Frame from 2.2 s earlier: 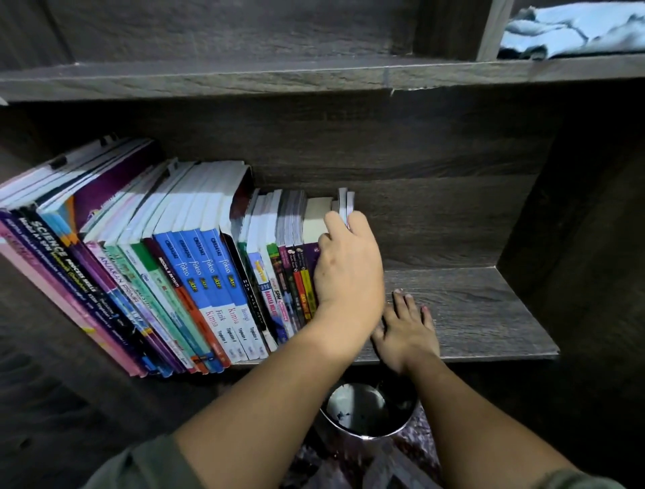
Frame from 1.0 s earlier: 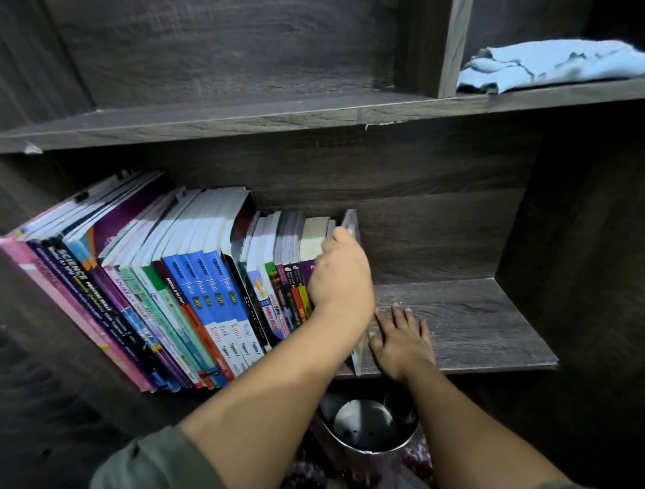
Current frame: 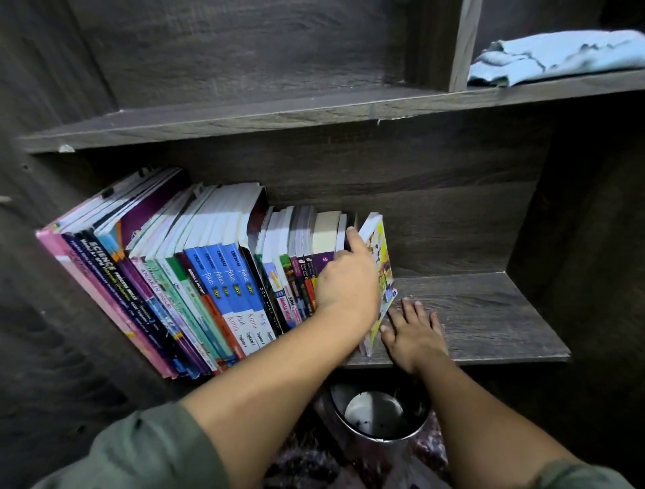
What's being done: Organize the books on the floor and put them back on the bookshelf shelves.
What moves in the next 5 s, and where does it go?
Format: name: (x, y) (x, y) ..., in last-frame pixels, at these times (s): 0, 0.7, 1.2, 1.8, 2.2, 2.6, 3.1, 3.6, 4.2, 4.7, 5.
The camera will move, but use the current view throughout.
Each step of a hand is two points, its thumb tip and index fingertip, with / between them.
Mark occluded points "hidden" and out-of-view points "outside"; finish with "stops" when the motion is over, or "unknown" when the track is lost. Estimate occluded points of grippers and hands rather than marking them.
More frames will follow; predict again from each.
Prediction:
thin yellow-covered books with white spines: (377, 274) (353, 304) (291, 315) (333, 278) (336, 276) (327, 281) (293, 261) stops
thick purple novel with slim grey book: (326, 252) (326, 252) (329, 281) (379, 275) (365, 266) (358, 271) (344, 270) (341, 267) stops
left hand: (347, 271)/(343, 220) (328, 286)/(324, 260) (285, 310)/(277, 277) (323, 257)/(306, 235) (353, 282)/(330, 246) (341, 267)/(323, 215) (262, 276)/(220, 225) (278, 282)/(212, 228) (287, 298)/(246, 223) (286, 296)/(272, 239) (277, 304)/(273, 241)
right hand: (384, 322)/(390, 301) (379, 303)/(376, 282) (329, 267)/(324, 250) (384, 266)/(401, 246) (347, 278)/(375, 239) (346, 351)/(365, 287) (316, 324)/(361, 263) (310, 297)/(357, 248) (325, 258)/(335, 218) (300, 275)/(295, 237) (309, 275)/(296, 231)

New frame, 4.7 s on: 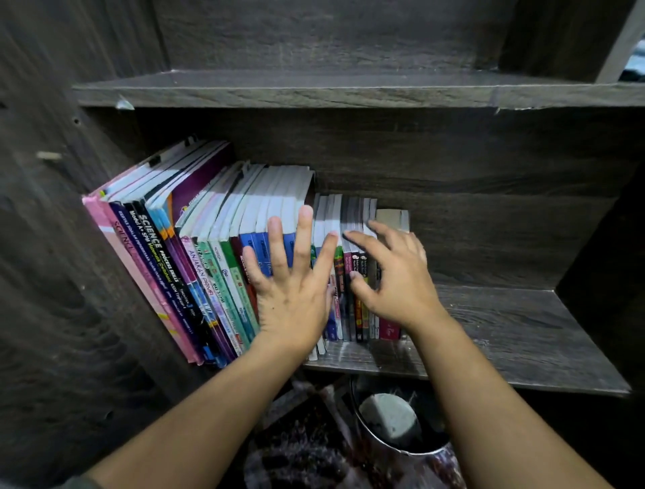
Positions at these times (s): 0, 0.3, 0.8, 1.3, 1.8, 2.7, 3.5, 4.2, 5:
thin yellow-covered books with white spines: (370, 252) (370, 252) (370, 252) (370, 252) (370, 252) (396, 275) (388, 276) stops
thick purple novel with slim grey book: (391, 267) (391, 267) (391, 267) (391, 267) (391, 267) (414, 271) (416, 268) (398, 273) (396, 268)
slim green paperback: (339, 267) (339, 267) (335, 248) (331, 289) (290, 341) (336, 339) (356, 236) (372, 259) (372, 259)
small blue and white study books: (328, 232) (328, 232) (328, 232) (328, 232) (328, 232) (362, 266) (341, 229) stops
bunch of comics with red, yellow and black spines: (355, 267) (355, 267) (355, 267) (355, 267) (355, 267) (387, 280) (415, 293) stops
left hand: (330, 293)/(325, 231) (320, 301)/(326, 233) (348, 284)/(341, 248) (319, 309)/(320, 209) (287, 339)/(307, 255) (318, 314)/(328, 226) (312, 308)/(317, 244) (351, 278)/(335, 233) (361, 287)/(336, 260)
right hand: (352, 274)/(349, 231) (364, 276)/(351, 225) (363, 277)/(352, 227) (344, 268)/(348, 231) (324, 258)/(339, 229) (362, 259)/(384, 223) (403, 284)/(435, 220) (394, 289)/(407, 244) (383, 291)/(408, 243)

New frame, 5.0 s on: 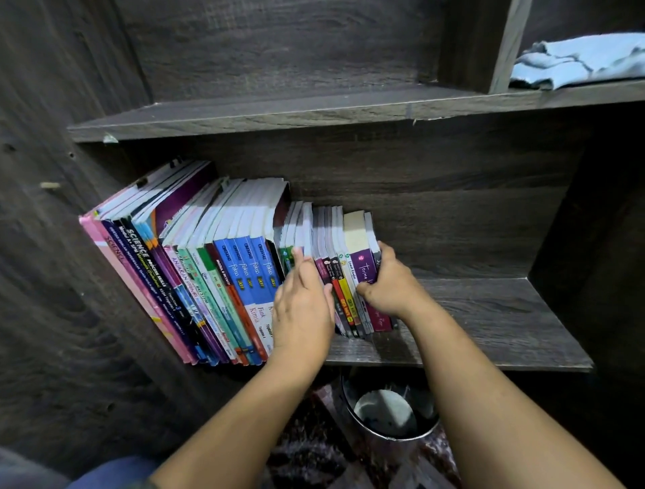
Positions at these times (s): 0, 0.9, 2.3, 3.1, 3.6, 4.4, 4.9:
thin yellow-covered books with white spines: (349, 270) (349, 270) (381, 219) (324, 258) stops
thick purple novel with slim grey book: (366, 264) (355, 258) (399, 254) (359, 263) (357, 264) (330, 256) (330, 256)
slim dark-spined paperback: (300, 252) (288, 319) (323, 283) (292, 271) stops
small blue and white study books: (307, 232) (307, 232) (349, 266) (298, 263) stops
bunch of comics with red, yellow and black spines: (333, 274) (333, 274) (375, 261) (248, 294) stops
left hand: (329, 281)/(307, 259) (272, 315)/(273, 225) (326, 302)/(314, 226) (281, 297)/(219, 210) (271, 285)/(198, 235) (191, 255)/(137, 211) (200, 267)/(122, 233)
right hand: (355, 285)/(377, 241) (313, 285)/(304, 234) (352, 256)/(383, 221) (321, 303)/(379, 251) (315, 303)/(383, 247) (255, 266)/(255, 215) (207, 208)/(217, 213)

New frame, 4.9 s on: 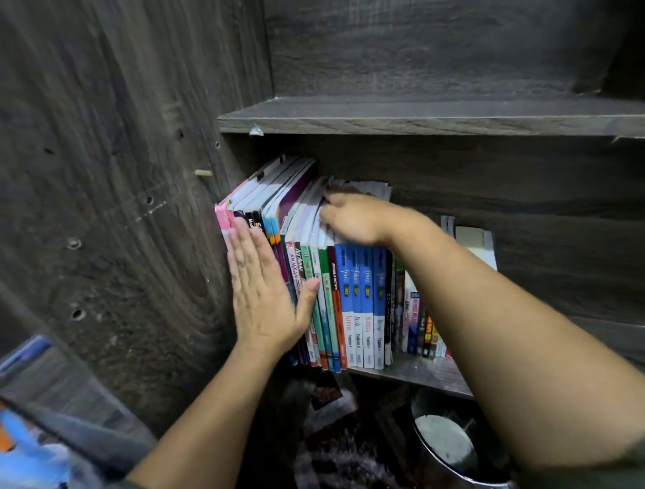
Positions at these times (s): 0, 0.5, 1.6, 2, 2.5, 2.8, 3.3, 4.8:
thin yellow-covered books with white spines: (447, 226) (447, 226) (447, 226) (447, 226) (447, 226) (447, 226) (465, 280) outside
thick purple novel with slim grey book: (476, 248) (476, 248) (476, 248) (476, 248) (476, 248) (476, 248) (505, 277) outside
bunch of comics with red, yellow and black spines: (428, 331) (428, 331) (428, 331) (428, 331) (428, 331) (428, 331) (466, 282) outside
left hand: (313, 268)/(247, 225) (312, 277)/(250, 231) (339, 252)/(317, 210) (387, 259)/(379, 222) (387, 261)/(382, 221) (387, 261)/(381, 221) (388, 261)/(382, 222) (544, 372)/(547, 350)
right hand: (322, 208)/(324, 213) (324, 194)/(332, 206) (391, 208)/(386, 203) (398, 281)/(451, 238) (416, 283)/(486, 249) (420, 283)/(485, 247) (426, 282)/(501, 253) outside

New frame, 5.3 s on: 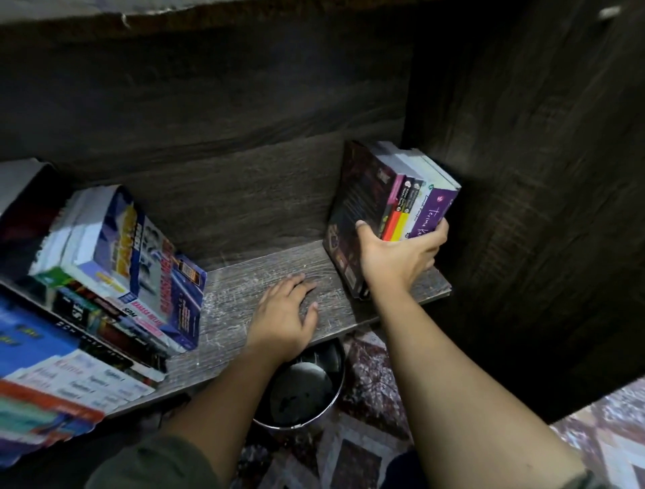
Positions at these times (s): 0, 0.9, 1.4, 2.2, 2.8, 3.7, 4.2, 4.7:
thin yellow-covered books with white spines: (419, 202) (413, 238) stops
thick purple novel with slim grey book: (436, 204) (425, 239) stops
slim green paperback: (86, 297) (86, 297) (86, 297) (217, 238) (323, 227) (302, 236) stops
slim dark-spined paperback: (109, 308) (109, 308) (109, 308) (226, 244) (351, 238) (356, 243) stops
small blue and white study books: (141, 267) (141, 267) (141, 267) (249, 240) (363, 239) (366, 251) stops
bunch of comics with red, yellow and black spines: (388, 214) (405, 245) stops
bunch of blue Fokus textbooks: (48, 348) (48, 348) (48, 348) (48, 348) (48, 348) (48, 348) (43, 299) (23, 306)
left hand: (314, 303)/(312, 281) (197, 268)/(189, 237) outside (161, 319)/(139, 262) (265, 330)/(261, 297) outside outside outside
right hand: (362, 220)/(440, 217) (258, 229)/(266, 182) (47, 304)/(34, 247) (212, 237)/(226, 194) (341, 216)/(363, 183) (1, 304)/outside outside outside

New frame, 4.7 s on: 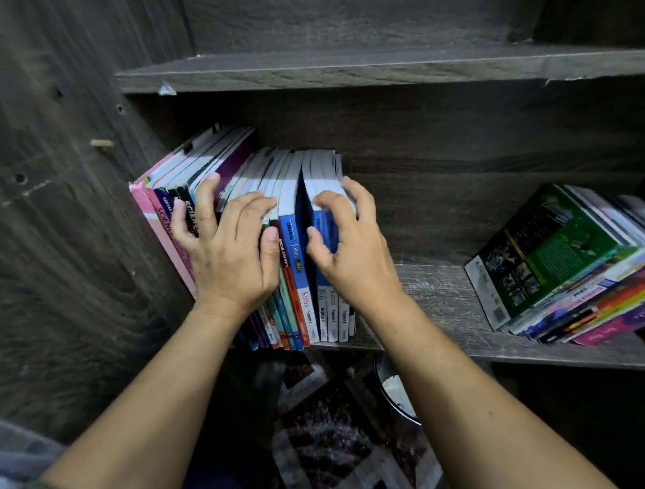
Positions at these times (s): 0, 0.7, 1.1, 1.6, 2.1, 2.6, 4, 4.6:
bunch of blue Fokus textbooks: (329, 247) (487, 242) (531, 249) (539, 254) (554, 249) stops
bunch of teal, orange and blue workbooks: (280, 257) (280, 257) (280, 257) (280, 257) (280, 257) (280, 257) (411, 247) (493, 246)
left hand: (268, 220)/(265, 198) (426, 334)/(419, 286) (433, 353)/(424, 308) (427, 349)/(424, 305) (409, 310)/(405, 266) (221, 214)/(206, 178) (371, 263)/(361, 210) (485, 347)/(449, 270)
right hand: (309, 232)/(317, 194) (499, 226)/(562, 191) (558, 229)/(638, 210) (547, 249)/(626, 196) (468, 254)/(479, 223) (300, 249)/(288, 192) (423, 222)/(446, 195) (512, 243)/(557, 224)

